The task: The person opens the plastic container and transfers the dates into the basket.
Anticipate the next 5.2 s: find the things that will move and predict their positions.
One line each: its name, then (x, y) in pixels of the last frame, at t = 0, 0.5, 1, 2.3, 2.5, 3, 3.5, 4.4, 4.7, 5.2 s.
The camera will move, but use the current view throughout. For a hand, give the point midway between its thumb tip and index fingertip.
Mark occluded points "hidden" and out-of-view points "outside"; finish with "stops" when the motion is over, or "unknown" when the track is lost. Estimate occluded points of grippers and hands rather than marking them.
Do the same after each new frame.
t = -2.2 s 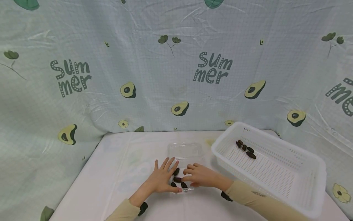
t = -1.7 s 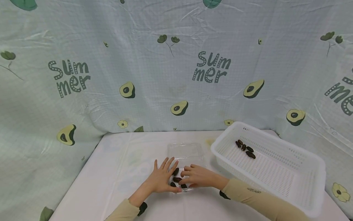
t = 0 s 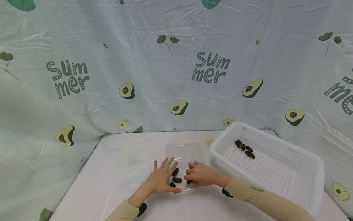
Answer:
dark brown date: (189, 182) (197, 174) (208, 166) (249, 136) (249, 135) (250, 138) (249, 140) hidden hidden (244, 146)
right hand: (188, 181) (196, 174) (208, 165) (245, 135) (247, 136) (248, 139) (248, 140) (241, 142) (231, 145) (209, 157)

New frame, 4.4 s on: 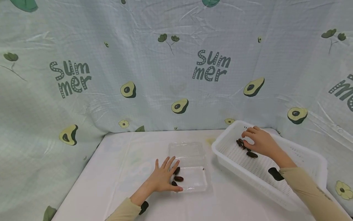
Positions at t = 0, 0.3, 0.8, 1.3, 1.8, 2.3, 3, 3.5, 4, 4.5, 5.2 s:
reddish-brown date: (179, 179) (179, 179) (179, 179) (179, 179) (179, 179) (179, 179) (178, 180) (180, 180) (183, 180) (191, 179) (223, 167)
right hand: (242, 141) (232, 143) (210, 156) (192, 168) (185, 178) (177, 178) (176, 180) (176, 181) (180, 179) (190, 177) (221, 166)

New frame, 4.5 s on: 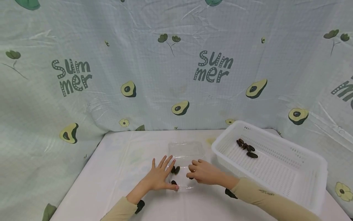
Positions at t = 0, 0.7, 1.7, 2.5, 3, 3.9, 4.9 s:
reddish-brown date: (191, 178) (223, 167) (255, 143) (243, 148) (245, 158) stops
right hand: (190, 176) (221, 166) (248, 143) (241, 146) (241, 146) (241, 144) (199, 173)

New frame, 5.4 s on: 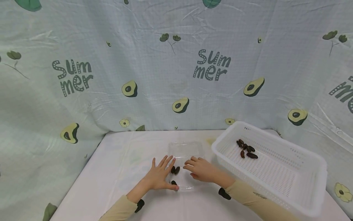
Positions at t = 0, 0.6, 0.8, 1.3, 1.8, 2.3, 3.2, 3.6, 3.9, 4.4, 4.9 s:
dark brown date: (177, 170) (177, 170) (177, 172) (184, 175) (188, 177) (194, 175) (234, 147) (249, 143) (256, 143) (259, 147) (260, 155)
right hand: (185, 171) (178, 174) (177, 173) (181, 173) (185, 175) (193, 173) (233, 147) (245, 143) (254, 144) (257, 147) (258, 150)

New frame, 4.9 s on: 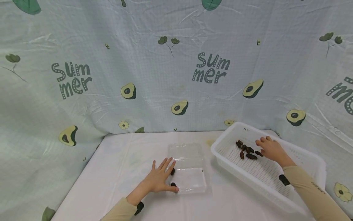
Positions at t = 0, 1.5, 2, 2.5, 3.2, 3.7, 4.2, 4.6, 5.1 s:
dark brown date: (174, 185) (174, 185) (174, 185) (174, 185) (176, 184) (179, 184) (180, 184) (187, 181) (197, 173)
right hand: (257, 148) (222, 148) (193, 169) (180, 179) (174, 185) (177, 186) (177, 188) (185, 182) (196, 172)

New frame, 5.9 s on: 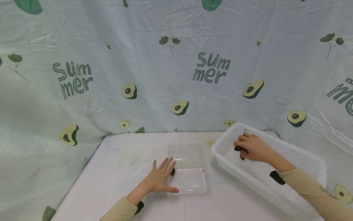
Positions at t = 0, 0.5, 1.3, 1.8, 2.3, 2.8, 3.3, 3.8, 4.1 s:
dark brown date: (239, 149) (254, 143) (253, 150) stops
right hand: (236, 149) (249, 143) (252, 150) (250, 148) (237, 143) (219, 151) (197, 166) (184, 172) (178, 173)

